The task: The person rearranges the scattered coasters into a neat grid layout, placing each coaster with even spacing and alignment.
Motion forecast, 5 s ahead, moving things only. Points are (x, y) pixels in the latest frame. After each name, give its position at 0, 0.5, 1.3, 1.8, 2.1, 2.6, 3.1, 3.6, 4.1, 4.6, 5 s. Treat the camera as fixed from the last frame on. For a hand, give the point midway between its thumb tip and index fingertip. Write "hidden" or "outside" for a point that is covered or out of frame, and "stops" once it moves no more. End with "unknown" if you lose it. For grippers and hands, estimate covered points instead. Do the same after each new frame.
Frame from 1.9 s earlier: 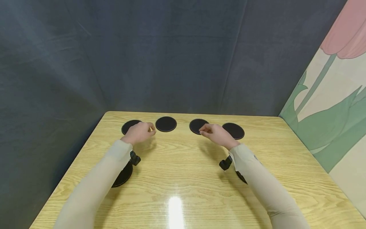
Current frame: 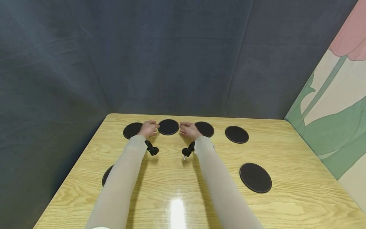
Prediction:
round black coaster: (168, 127) (168, 127) (167, 127) (169, 125) (169, 125) (169, 126) (169, 129) (168, 132) (167, 135) (166, 137) (166, 138)
left hand: (161, 123) (164, 125) (164, 124) (164, 123) (164, 123) (163, 124) (161, 126) (161, 129) (160, 133) (159, 135) (159, 136)
right hand: (184, 124) (181, 125) (180, 126) (183, 124) (184, 124) (184, 126) (185, 128) (184, 131) (182, 134) (180, 136) (179, 137)

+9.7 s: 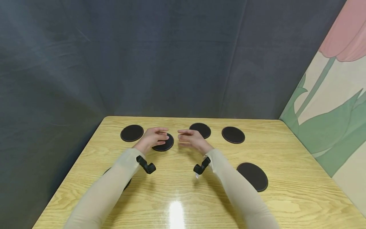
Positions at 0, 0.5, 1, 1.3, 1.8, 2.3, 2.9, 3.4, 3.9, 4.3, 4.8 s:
round black coaster: (200, 131) (200, 131) (200, 131) (200, 131) (200, 131) (200, 131) (199, 131) (199, 131) (199, 130) (199, 127) (197, 124)
left hand: (172, 133) (183, 131) (188, 125) (191, 126) (194, 129) (194, 129) (197, 131) (196, 130) (194, 129) (194, 127) (191, 123)
right hand: (182, 134) (195, 132) (211, 126) (213, 127) (216, 126) (215, 127) (211, 128) (212, 129) (212, 129) (213, 128) (212, 124)

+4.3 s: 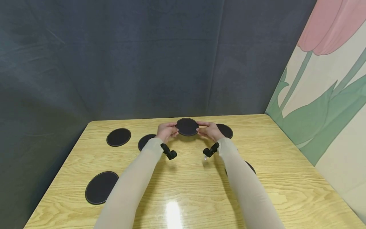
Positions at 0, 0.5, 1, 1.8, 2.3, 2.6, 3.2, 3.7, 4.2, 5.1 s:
round black coaster: (187, 127) (185, 124) (180, 124) (175, 128) (176, 134) (175, 136) (175, 139) stops
left hand: (182, 127) (179, 123) (173, 123) (169, 128) (169, 133) (169, 136) (169, 139) stops
right hand: (201, 126) (200, 123) (195, 123) (191, 127) (190, 132) (190, 135) (189, 138) stops

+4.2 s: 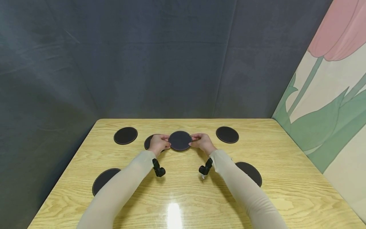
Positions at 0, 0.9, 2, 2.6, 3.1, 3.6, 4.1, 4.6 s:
left hand: (174, 140) (174, 141) (174, 141) (174, 141) (174, 141) (175, 135) (185, 127) (201, 122)
right hand: (194, 140) (194, 141) (194, 142) (194, 142) (194, 141) (195, 135) (204, 128) (222, 124)

